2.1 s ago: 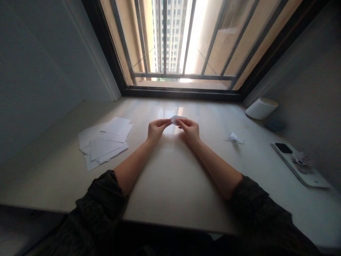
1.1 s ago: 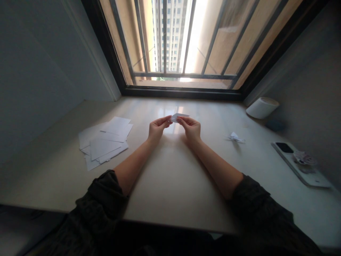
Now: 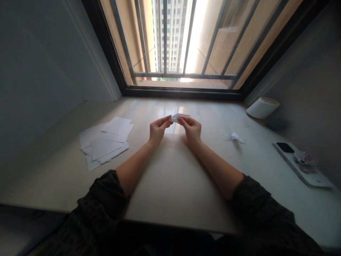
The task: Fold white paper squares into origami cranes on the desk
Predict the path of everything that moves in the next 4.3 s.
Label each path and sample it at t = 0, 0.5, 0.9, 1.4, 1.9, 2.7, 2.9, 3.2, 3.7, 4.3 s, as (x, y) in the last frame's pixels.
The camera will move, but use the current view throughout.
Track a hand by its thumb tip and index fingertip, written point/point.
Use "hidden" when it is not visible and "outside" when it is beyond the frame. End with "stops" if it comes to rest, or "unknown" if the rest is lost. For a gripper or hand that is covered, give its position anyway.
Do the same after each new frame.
left hand: (172, 119)/(171, 116) (172, 119)/(169, 115) (174, 122)/(171, 115) (174, 122)/(171, 116) (175, 123)/(173, 117) (177, 124)/(175, 117) (176, 124)/(174, 118) (176, 124)/(175, 118) (178, 126)/(176, 119) (170, 119)/(170, 121)
right hand: (180, 119)/(179, 117) (179, 119)/(179, 118) (177, 121)/(178, 119) (179, 120)/(179, 118) (179, 120)/(179, 119) (180, 120)/(180, 119) (179, 120)/(183, 117) (178, 121)/(187, 120) (182, 118)/(186, 119) (173, 125)/(180, 118)

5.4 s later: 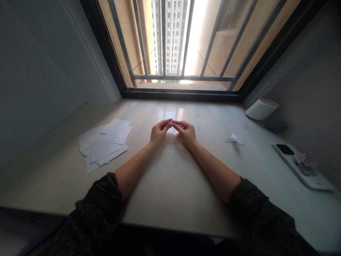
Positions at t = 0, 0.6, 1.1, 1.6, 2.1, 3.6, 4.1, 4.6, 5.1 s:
partly folded white origami paper: (172, 124) (174, 126) (173, 127) (171, 124) (168, 121) stops

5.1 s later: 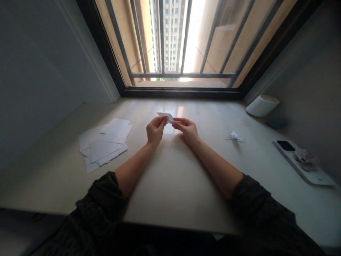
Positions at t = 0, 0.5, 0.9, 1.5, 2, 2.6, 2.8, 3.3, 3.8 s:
left hand: (168, 119)/(168, 117) (167, 119)/(167, 118) (167, 119)/(166, 118) (166, 119)/(159, 116) (170, 121)/(160, 114) (170, 121)/(159, 111) (169, 120)/(159, 112) stops

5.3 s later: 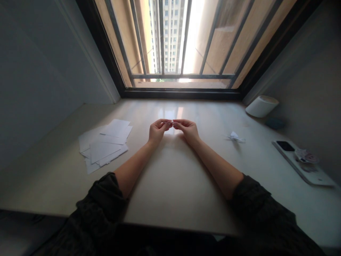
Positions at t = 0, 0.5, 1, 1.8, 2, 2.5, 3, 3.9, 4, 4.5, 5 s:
left hand: (171, 122)/(171, 122) (172, 123)/(172, 122) (171, 122)/(170, 121) (169, 121)/(168, 120) (168, 121)/(168, 119) (169, 121)/(168, 118) (168, 120)/(168, 118) (168, 120)/(168, 118) (168, 120)/(168, 118) (166, 118)/(158, 110) (171, 122)/(163, 115)

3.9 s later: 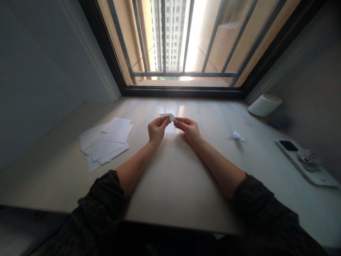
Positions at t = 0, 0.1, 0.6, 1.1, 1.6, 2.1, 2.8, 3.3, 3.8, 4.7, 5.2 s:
partly folded white origami paper: (170, 117) (170, 117) (170, 117) (170, 118) (169, 118) (168, 118) (170, 121) (173, 120) (175, 118) (173, 123) (178, 122)
left hand: (170, 118)/(169, 116) (170, 118)/(169, 116) (168, 117)/(159, 109) (173, 121)/(164, 113) (172, 121)/(162, 113) (169, 119)/(160, 112) (169, 120)/(163, 114) (171, 121)/(168, 116) (170, 120)/(170, 118) (172, 123)/(171, 120) (176, 125)/(175, 123)

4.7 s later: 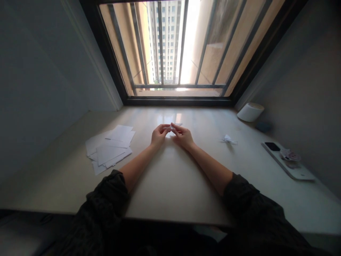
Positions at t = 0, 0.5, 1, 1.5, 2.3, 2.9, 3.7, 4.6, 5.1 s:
right hand: (171, 129)/(171, 123) (175, 132)/(174, 127) (177, 129)/(175, 128) (178, 129)/(176, 127) stops

